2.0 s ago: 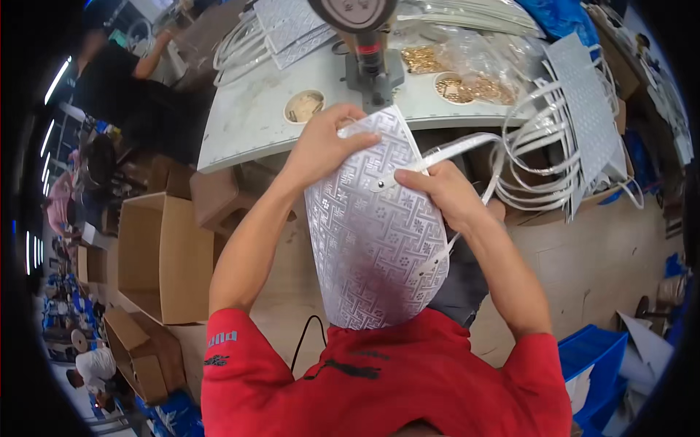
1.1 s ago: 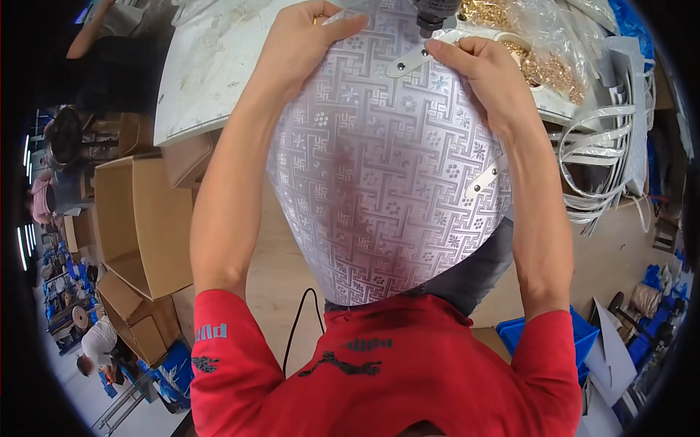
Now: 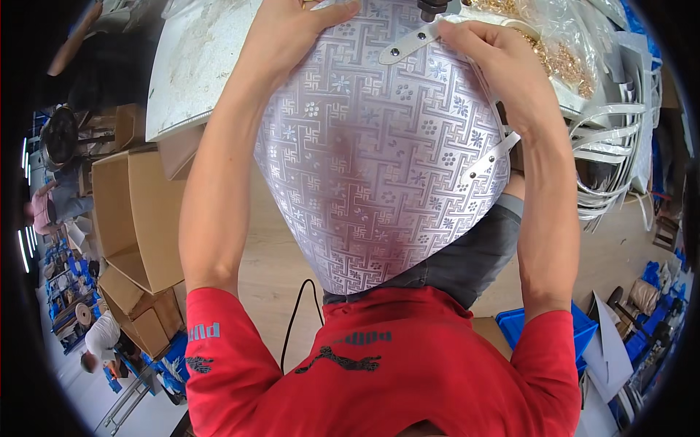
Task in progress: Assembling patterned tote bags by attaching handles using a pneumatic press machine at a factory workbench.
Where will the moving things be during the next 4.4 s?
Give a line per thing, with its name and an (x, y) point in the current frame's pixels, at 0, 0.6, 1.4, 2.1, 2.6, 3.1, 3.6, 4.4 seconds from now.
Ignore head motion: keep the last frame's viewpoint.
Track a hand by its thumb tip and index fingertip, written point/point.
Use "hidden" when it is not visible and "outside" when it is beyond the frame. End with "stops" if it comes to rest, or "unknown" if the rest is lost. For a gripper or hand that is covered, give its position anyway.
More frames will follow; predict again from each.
silver patterned tote bag with white handles: (381, 147) (376, 144) (366, 151) (376, 149) (376, 151) (372, 148) (373, 147) (385, 162)
left hand: (351, 13)/(336, 22) (354, 10)/(340, 17) (352, 11)/(336, 19) (350, 11)/(339, 15) (349, 11)/(338, 14) (350, 16)/(340, 19) (351, 11)/(340, 17) (367, 72)/(347, 68)
right hand: (439, 35)/(445, 57) (425, 35)/(440, 25) (431, 20)/(451, 23) (421, 36)/(428, 52) (428, 25)/(437, 38) (435, 30)/(441, 44) (437, 33)/(432, 35) (453, 118)/(430, 103)

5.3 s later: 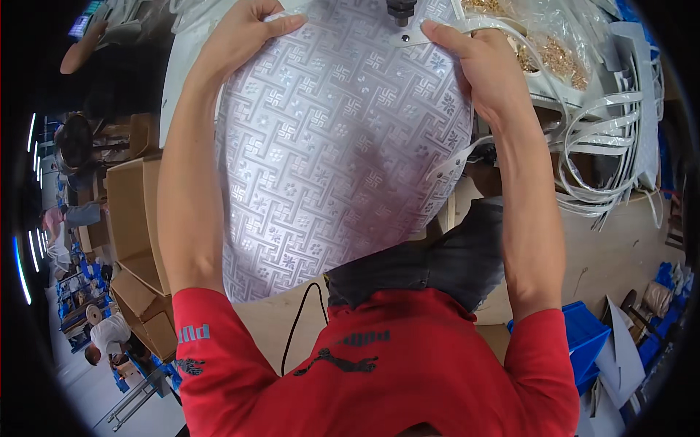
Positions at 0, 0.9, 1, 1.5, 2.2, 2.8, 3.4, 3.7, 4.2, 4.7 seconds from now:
silver patterned tote bag with white handles: (339, 147) (351, 151) (351, 148) (358, 148) (332, 249) (121, 383) outside (280, 291) (377, 226) (410, 188)
left hand: (303, 23)/(290, 30) (397, 62)/(381, 16) (404, 63)/(379, 22) (413, 70)/(381, 19) (305, 224)/(283, 99) unknown
right hand: (423, 23)/(437, 53) (425, 31)/(447, 60) (428, 34)/(445, 62) (448, 39)/(433, 50) (324, 205)/(335, 203) (320, 255)/(314, 202) unknown

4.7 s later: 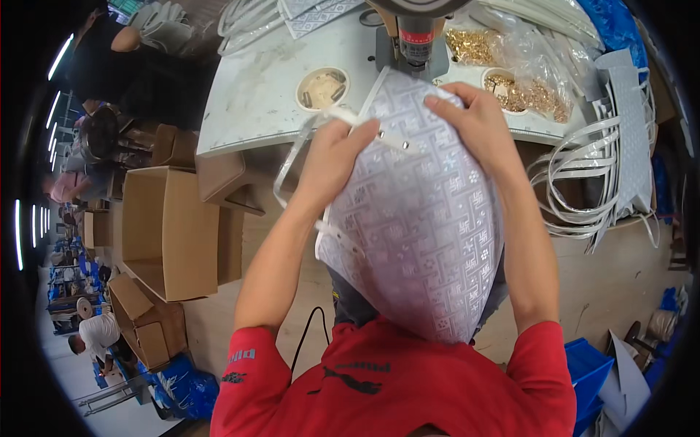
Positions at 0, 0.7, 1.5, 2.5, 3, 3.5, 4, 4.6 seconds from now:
silver patterned tote bag with white handles: (416, 208) (421, 183) (421, 188) (422, 208) (425, 204) (428, 181) stops
left hand: (377, 129)/(380, 136) (414, 89)/(407, 93) (397, 73)/(394, 89) (402, 164)/(406, 135) (405, 141)/(402, 116) (404, 88)/(394, 77) (407, 88)/(397, 82) (399, 79)/(397, 78)
right hand: (429, 104)/(433, 100) (464, 76)/(469, 74) (465, 78)/(475, 79) (426, 111)/(430, 112) (431, 105)/(437, 105) (444, 59)/(451, 67) (451, 62)/(457, 66) (450, 73)/(460, 78)

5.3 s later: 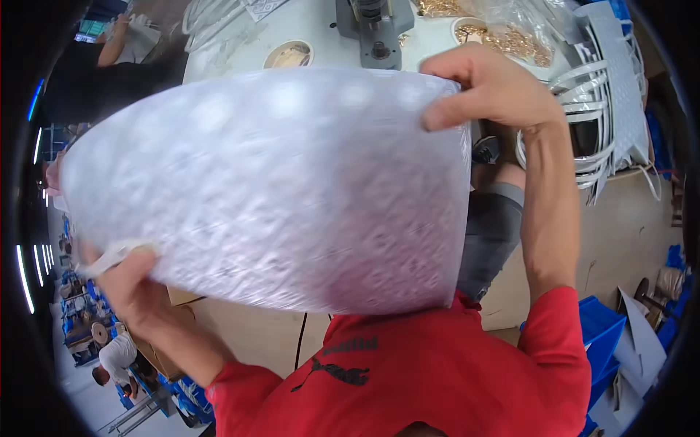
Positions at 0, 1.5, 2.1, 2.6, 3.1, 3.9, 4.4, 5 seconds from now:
silver patterned tote bag with white handles: (284, 186) outside outside hidden hidden hidden hidden hidden
silver patterned tote bag with white handles: (618, 87) (366, 184) (367, 200) (380, 164) (383, 161) (379, 161) (385, 170) (386, 153)
left hand: (137, 251)/(102, 193) (347, 142)/(352, 100) (349, 137)/(348, 116) (362, 39)/(357, 42) (361, 25)/(357, 29) unknown
right hand: (423, 128)/(431, 111) (374, 120)/(372, 105) (384, 158)/(375, 162) (389, 62)/(406, 84) (388, 41)/(400, 54) (406, 38)/(405, 54) (392, 98)/(382, 98) (413, 66)/(414, 62)

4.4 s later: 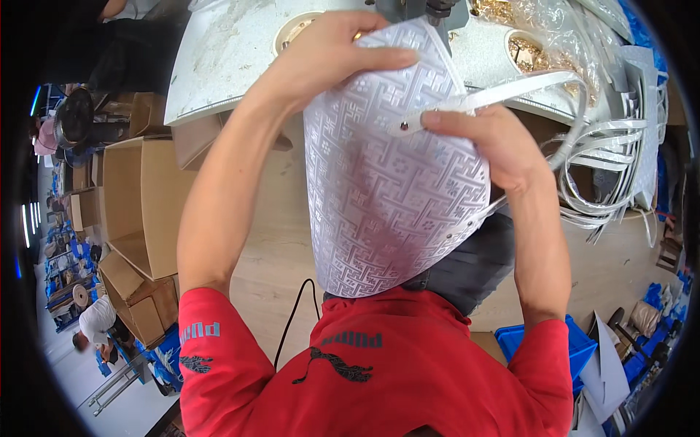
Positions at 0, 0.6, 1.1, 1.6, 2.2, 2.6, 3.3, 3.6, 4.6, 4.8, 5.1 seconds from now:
silver patterned tote bag with white handles: (392, 164) (397, 146) (393, 146) (394, 145) (395, 145) (396, 133) (398, 137) (396, 133) (212, 210) (145, 272) (114, 273)
left hand: (406, 57)/(395, 43) (358, 49)/(347, 52) (357, 25)/(353, 31) (362, 14)/(349, 22) (358, 25)/(334, 35) (361, 28)/(342, 28) (433, 72)/(406, 23) (429, 69)/(398, 24) (113, 269)/(67, 141) unknown
right hand: (435, 111)/(419, 104) (459, 72)/(457, 66) (449, 40)/(444, 26) (455, 35)/(449, 21) (451, 38)/(452, 14) (448, 37)/(452, 12) (474, 49)/(466, 64) (472, 47)/(465, 65) (367, 215)/(362, 154) (272, 241)/(260, 164) (170, 304)/(107, 206)

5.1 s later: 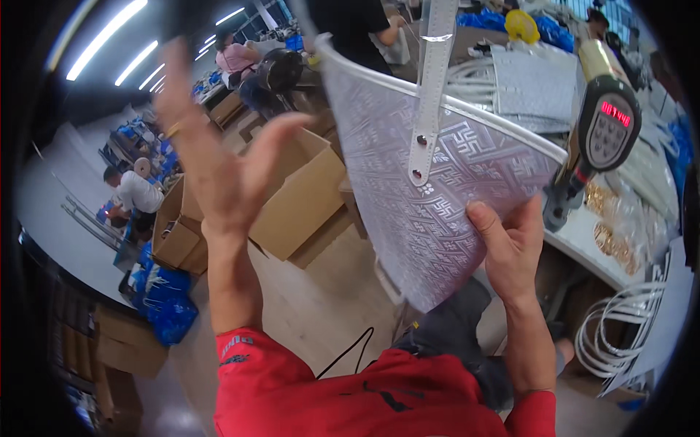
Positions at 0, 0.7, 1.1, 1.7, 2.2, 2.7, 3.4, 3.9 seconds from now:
silver patterned tote bag with white handles: (437, 175) (459, 166) (500, 281) (524, 265) (536, 251) (535, 253) stops
left hand: (293, 103)/(160, 61) (504, 47)/(483, 21) (499, 256)/(512, 235) (546, 216)/(535, 219) (562, 205)/(547, 205) (557, 203)/(545, 206) (549, 197)/(545, 202) (523, 244)/(529, 231)
right hand: (473, 208)/(491, 162) (635, 52)/(600, 0) (556, 241)/(560, 225) (565, 224)/(563, 230) (580, 212)/(578, 217) (579, 216)/(578, 222) (578, 219)/(576, 224) (558, 245)/(561, 244)

